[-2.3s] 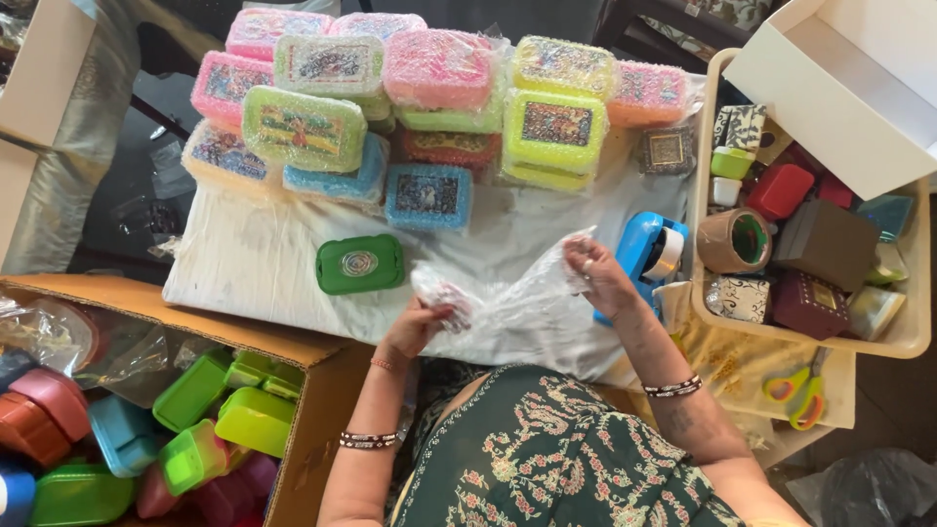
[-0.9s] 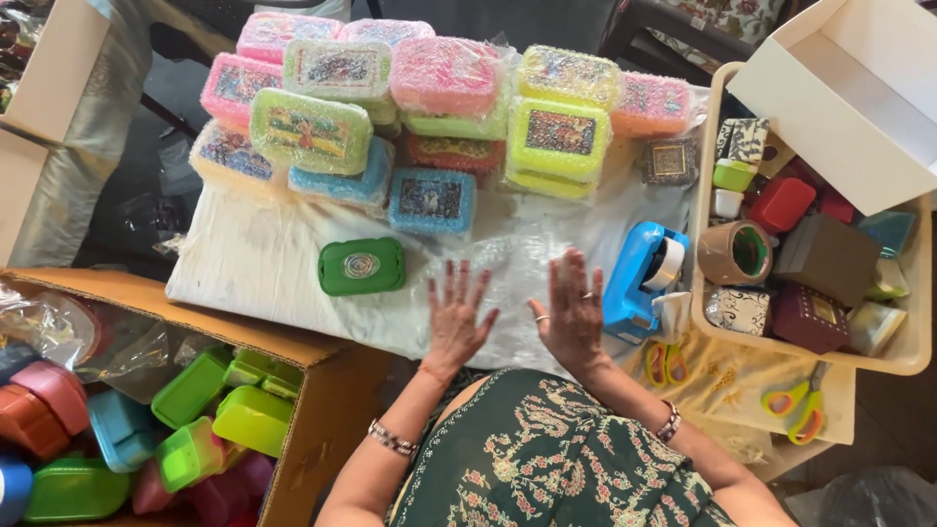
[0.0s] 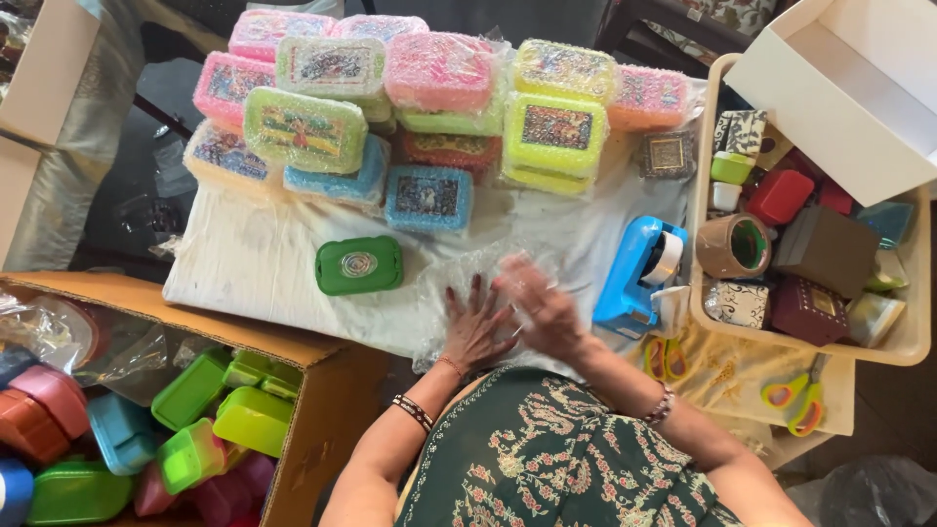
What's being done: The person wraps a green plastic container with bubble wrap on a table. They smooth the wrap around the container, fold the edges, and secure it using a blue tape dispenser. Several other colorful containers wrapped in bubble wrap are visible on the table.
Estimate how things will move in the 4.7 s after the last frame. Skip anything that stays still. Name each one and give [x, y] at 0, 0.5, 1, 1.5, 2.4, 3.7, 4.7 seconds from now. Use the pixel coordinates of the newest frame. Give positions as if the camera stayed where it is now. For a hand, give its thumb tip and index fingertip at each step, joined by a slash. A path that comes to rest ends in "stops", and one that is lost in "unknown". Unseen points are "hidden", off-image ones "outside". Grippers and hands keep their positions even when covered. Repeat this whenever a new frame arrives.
left hand: [516, 340]/[510, 306] [513, 338]/[509, 294] [450, 292]/[437, 270] [511, 321]/[508, 313] [489, 259]/[482, 228] [501, 312]/[489, 269] [434, 295]/[423, 273]
right hand: [508, 307]/[500, 277] [516, 307]/[519, 271] [521, 301]/[526, 265] [530, 307]/[535, 268] [523, 299]/[526, 264] [502, 274]/[491, 247] [523, 296]/[524, 262]

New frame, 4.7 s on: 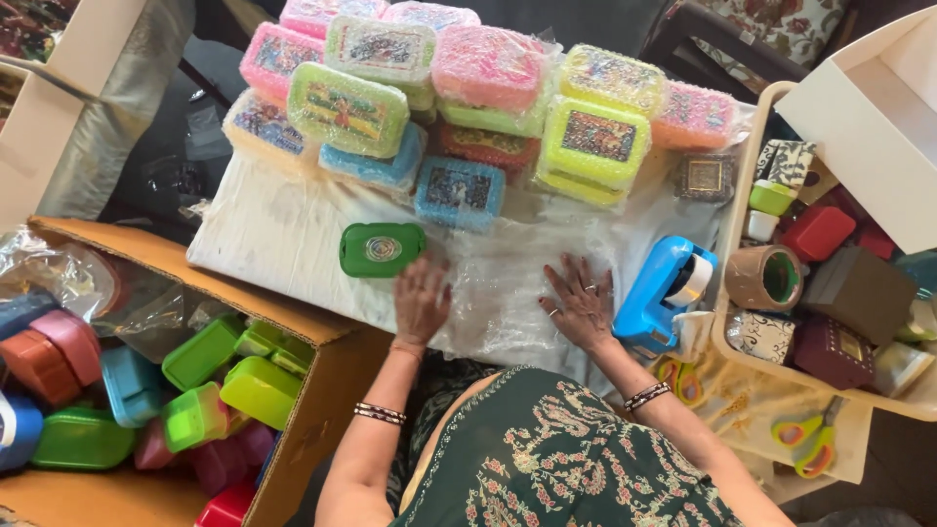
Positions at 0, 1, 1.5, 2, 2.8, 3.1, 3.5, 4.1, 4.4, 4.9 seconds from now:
dark green plastic container: [382, 249] [382, 249] [382, 249] [382, 249] [388, 249] [400, 242] [529, 280] [542, 280] stops
clear bubble wrap sheet: [512, 297] [523, 301] [523, 297] [526, 296] [525, 294] [525, 294] [529, 292] [535, 293] stops

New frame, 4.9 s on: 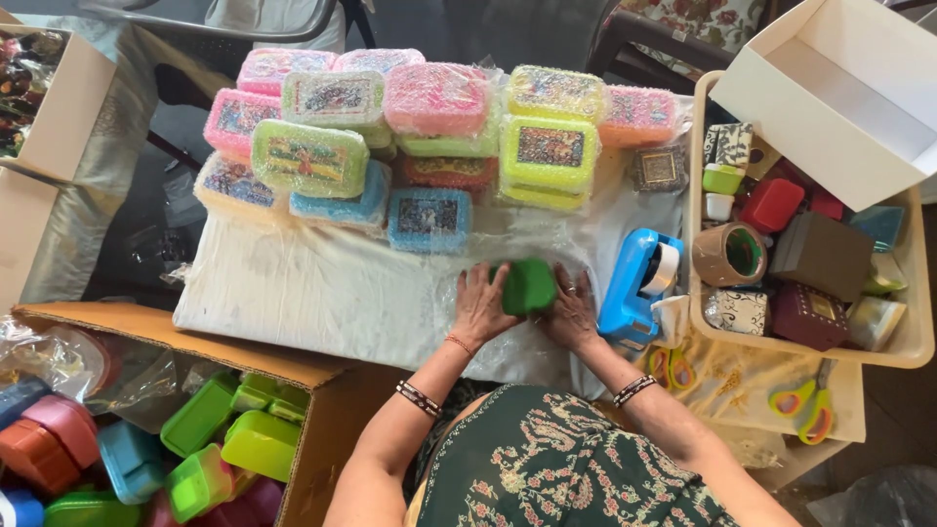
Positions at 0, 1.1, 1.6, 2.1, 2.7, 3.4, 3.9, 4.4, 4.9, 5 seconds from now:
dark green plastic container: [521, 287] [514, 287] [502, 287] [511, 291] [508, 292] [510, 282] [511, 282] [508, 281] [506, 288] [508, 289]
clear bubble wrap sheet: [518, 300] [514, 296] [508, 298] [508, 298] [509, 300] [516, 280] stops
left hand: [522, 325]/[512, 267] [516, 322]/[489, 260] [497, 334]/[457, 282] [495, 343]/[476, 308] [503, 323]/[499, 314] [513, 307]/[498, 305] [508, 303]/[497, 307] [503, 308]/[495, 302] [448, 261]/[441, 262] [480, 269]/[475, 255]
right hand: [533, 313]/[532, 279] [499, 314]/[501, 267] [499, 323]/[499, 267] [507, 327]/[501, 273] [507, 316]/[505, 273] [541, 303]/[532, 291] [549, 266]/[544, 257] [512, 294]/[506, 262] stops

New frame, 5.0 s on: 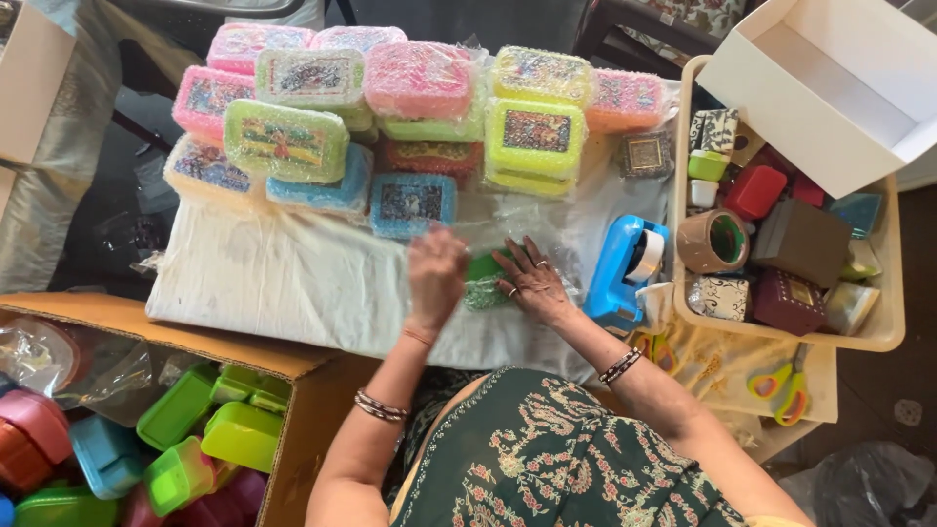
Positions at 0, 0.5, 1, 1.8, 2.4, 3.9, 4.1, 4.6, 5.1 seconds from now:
left hand: [467, 259]/[462, 245] [459, 259]/[460, 250] [488, 234]/[486, 234] [490, 289]/[496, 269] [494, 289]/[495, 270] [430, 288]/[415, 264] [487, 292]/[481, 261] [487, 294]/[491, 272] [486, 293]/[492, 282]
right hand: [499, 286]/[495, 253] [498, 286]/[493, 252] [496, 286]/[493, 253] [499, 285]/[508, 247] [501, 290]/[496, 251] [489, 309]/[493, 251] [489, 309]/[493, 253] [484, 312]/[497, 260] [509, 295]/[531, 262]

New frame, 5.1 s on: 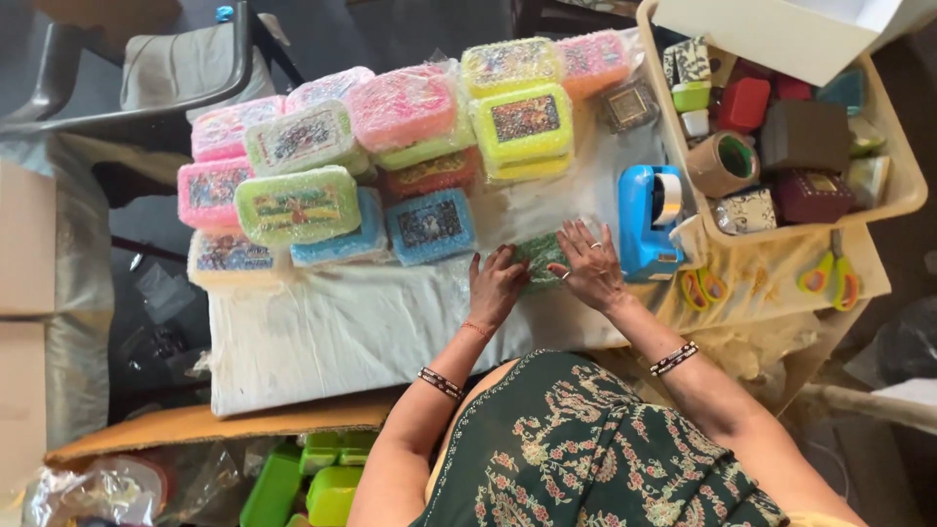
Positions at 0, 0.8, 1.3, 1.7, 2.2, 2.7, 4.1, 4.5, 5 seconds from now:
piece of clear tape: hidden hidden hidden hidden [669, 227] [675, 223] [602, 281] [528, 258] [527, 259]
right hand: [548, 272]/[557, 234] [543, 279]/[538, 251] [625, 243]/[626, 232] [656, 227]/[664, 238] [661, 234]/[658, 237] [685, 220]/[685, 225] [609, 280]/[603, 282] [524, 255]/[533, 269] [528, 262]/[542, 268]

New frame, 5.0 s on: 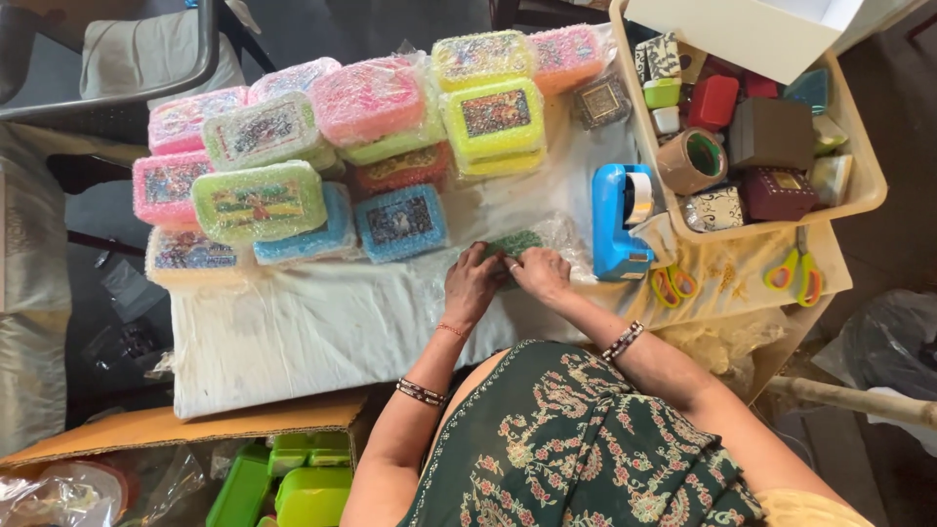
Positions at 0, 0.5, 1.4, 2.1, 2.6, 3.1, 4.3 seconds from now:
left hand: [502, 277]/[499, 254] [502, 279]/[499, 253] [497, 277]/[478, 266] [503, 268]/[476, 255] [498, 281]/[495, 254] [529, 286]/[524, 271] [522, 294]/[497, 245]
right hand: [507, 262]/[521, 268] [537, 291]/[553, 297] [538, 280]/[538, 270] [563, 289]/[564, 251] [555, 285]/[544, 260] [538, 278]/[539, 267] [531, 293]/[545, 258]

